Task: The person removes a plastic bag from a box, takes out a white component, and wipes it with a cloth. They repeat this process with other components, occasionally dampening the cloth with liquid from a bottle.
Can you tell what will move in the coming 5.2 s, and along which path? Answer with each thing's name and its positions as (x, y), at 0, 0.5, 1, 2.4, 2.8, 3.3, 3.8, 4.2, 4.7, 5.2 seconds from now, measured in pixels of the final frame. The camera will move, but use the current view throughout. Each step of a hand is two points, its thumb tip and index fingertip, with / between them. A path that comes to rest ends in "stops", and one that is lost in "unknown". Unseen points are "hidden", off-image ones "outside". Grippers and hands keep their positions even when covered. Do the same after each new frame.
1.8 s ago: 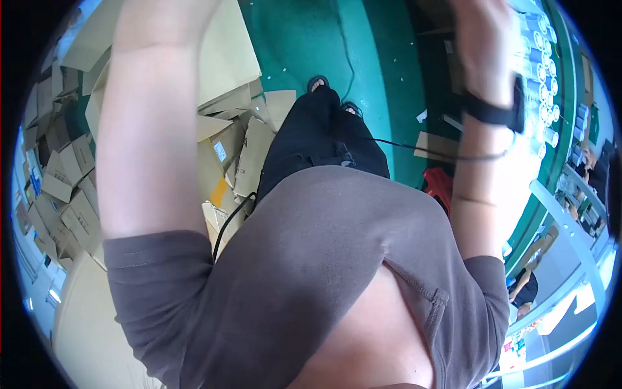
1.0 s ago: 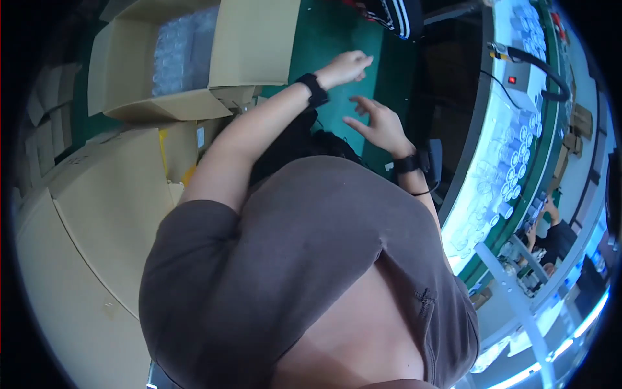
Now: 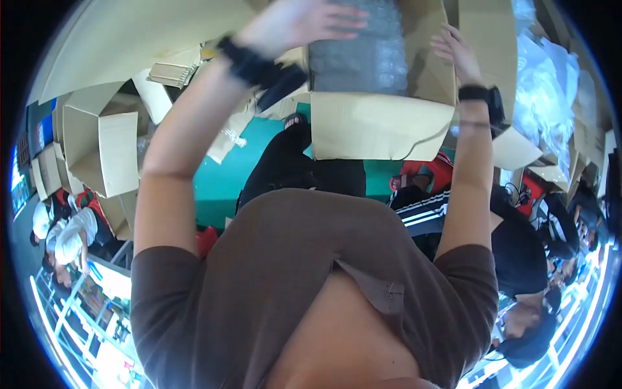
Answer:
clear plastic bags: hidden hidden hidden (490, 176) (286, 340) (229, 336) (225, 341) (232, 330) (243, 333) (249, 343)
clear plastic cups in bag: hidden hidden hidden hidden (200, 380) (203, 321) (206, 324) (206, 324) hidden hidden
clear plastic cup: hidden hidden hidden hidden hidden hidden (226, 342) (253, 343) (249, 337) (248, 354)
left hand: outside (340, 62)/(332, 51) (337, 60)/(335, 59) (488, 167)/(487, 171) (293, 344)/(298, 343) (231, 338)/(231, 335) (227, 340)/(223, 335) (247, 337)/(239, 332) (256, 338)/(247, 334) (261, 346)/(257, 343)
right hand: (445, 33)/(441, 27) (375, 64)/(370, 60) (374, 55)/(376, 54) outside (191, 378)/(201, 378) (203, 318)/(201, 318) (221, 344)/(227, 352) (251, 343)/(253, 347) (245, 342)/(247, 341) (248, 360)/(252, 357)

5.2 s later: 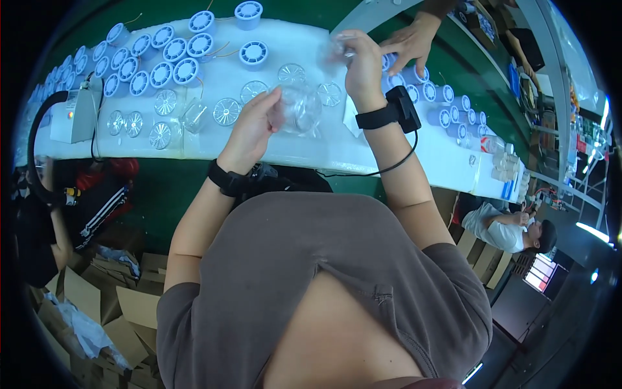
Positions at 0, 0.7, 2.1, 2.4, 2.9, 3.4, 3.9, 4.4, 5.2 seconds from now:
clear plastic bags: (298, 110) (294, 70) (274, 172) (305, 148) (299, 117) (254, 112) (247, 90) (186, 147) (270, 140)
clear plastic cups in bag: hidden hidden (388, 126) (418, 114) (301, 99) hidden hidden hidden hidden
clear plastic cup: hidden hidden hidden (375, 135) (375, 135) (375, 135) (375, 135) (375, 135) (325, 129)
left hand: (276, 89)/(281, 102) (269, 61)/(285, 61) (264, 144)/(273, 145) (313, 133)/(309, 113) (299, 131)/(296, 105) (246, 88)/(248, 83) (273, 88)/(269, 78) (178, 133)/(183, 121) (275, 163)/(277, 127)
right hand: (355, 33)/(340, 36) (308, 53)/(312, 42) (395, 116)/(411, 111) (424, 107)/(425, 105) (312, 88)/(290, 94) (299, 78)/(289, 67) (276, 80)/(266, 72) (379, 141)/(397, 121) (346, 113)/(316, 112)

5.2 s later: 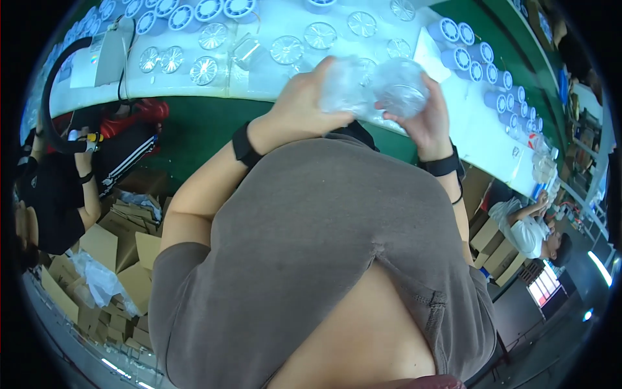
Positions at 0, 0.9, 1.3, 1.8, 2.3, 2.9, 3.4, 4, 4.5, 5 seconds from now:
clear plastic bags: (345, 88) outside outside outside (280, 20) (165, 253) (148, 297) (100, 271) hidden hidden
clear plastic cup: (400, 88) (291, 8) (287, 4) hidden hidden hidden hidden hidden hidden hidden
left hand: (348, 113)/(355, 75) outside outside outside (290, 29)/outside (150, 248)/(151, 238) (147, 297)/(150, 305) (225, 296)/(223, 287) (409, 270)/(413, 261) (587, 215)/(587, 188)
right hand: (427, 77)/(393, 68) (323, 3)/outside (318, 0)/outside (308, 19)/outside (291, 22)/outside (164, 263)/(153, 252) (142, 296)/(145, 294) (102, 267)/(97, 267) (163, 321)/(169, 317) (323, 321)/(325, 315)

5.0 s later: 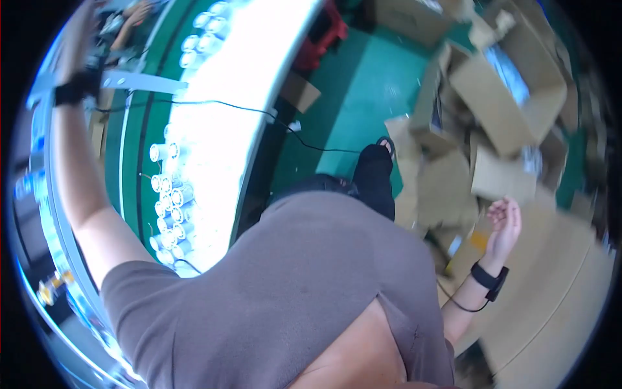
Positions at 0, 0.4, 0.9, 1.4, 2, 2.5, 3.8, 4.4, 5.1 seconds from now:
spare white cloth sheet: (228, 70) (228, 70) (228, 70) (234, 78) (230, 54) stops
white cylindrical component with wire: hidden outside outside outside outside outside (243, 3) outside outside
left hand: (113, 6)/(121, 2) (224, 107)/(239, 123) (271, 35)/(270, 40) (238, 36)/(242, 44) (234, 60)/(241, 63) (253, 3)/(263, 7) outside outside outside
right hand: (514, 206)/(508, 198) outside (259, 33)/(258, 34) (232, 72)/(229, 74) (241, 37)/(232, 41) unknown

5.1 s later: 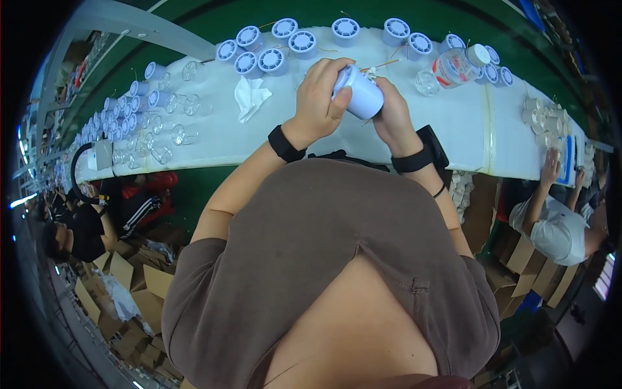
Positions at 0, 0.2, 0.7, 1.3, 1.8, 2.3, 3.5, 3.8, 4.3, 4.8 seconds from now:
crumpled white wiping cloth: (369, 75) (368, 118) (370, 93) (385, 117) (362, 126) (324, 79) (313, 126) (322, 129) (343, 137) (350, 152)
white cylindrical component with wire: (359, 93) (363, 89) (352, 84) (371, 89) (346, 84) (320, 85) (245, 129) stops
left hand: (351, 85)/(348, 64) (339, 78)/(352, 63) (326, 60)/(346, 70) (355, 114)/(360, 64) (361, 114)/(349, 58) (337, 101)/(317, 65) (314, 123)/(314, 111) (324, 117)/(321, 124) (336, 138)/(331, 114) (343, 148)/(348, 122)
right hand: (373, 79)/(357, 75) (389, 84)/(372, 77) (376, 86)/(369, 67) (379, 90)/(358, 90) (370, 89)/(358, 89) (332, 82)/(320, 67) (322, 104)/(302, 98) (340, 116)/(330, 98) (362, 109)/(348, 105) (375, 116)/(361, 107)

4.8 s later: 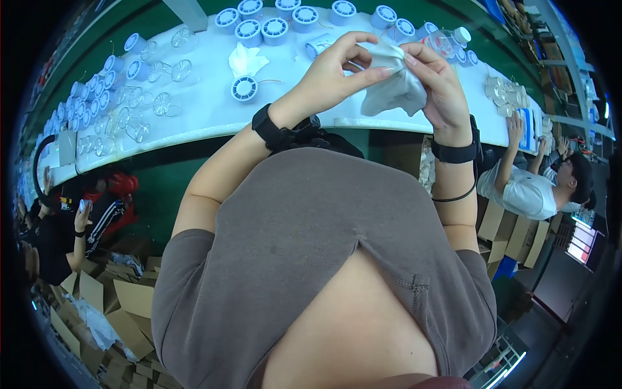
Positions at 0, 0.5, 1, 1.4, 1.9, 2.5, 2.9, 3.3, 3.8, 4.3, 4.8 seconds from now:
crumpled white wiping cloth: (391, 83) (395, 60) (404, 47) (411, 56) (385, 64) (344, 73) (362, 69) (366, 63) (368, 61) (365, 66) (375, 66)
clear bottle with red label: (445, 43) (445, 43) (445, 43) (445, 43) (445, 43) (431, 45) (410, 50) (422, 40) (420, 44) (451, 52) (453, 52)
left hand: (388, 77)/(381, 64) (389, 44)/(381, 48) (393, 34)/(397, 37) (407, 54)/(399, 47) (375, 40)/(384, 45) (341, 60)/(343, 63) (350, 49)/(361, 54) (357, 49)/(365, 53) (354, 44)/(364, 46) (356, 50)/(364, 53) (341, 56)/(329, 53)
right hand: (411, 57)/(397, 51) (421, 68)/(418, 64) (398, 46)/(390, 42) (427, 43)/(415, 37) (406, 61)/(401, 52) (413, 58)/(432, 42) (418, 62)/(415, 36) (429, 48)/(419, 28) (424, 57)/(423, 29) (428, 69)/(447, 62) (387, 62)/(377, 59)

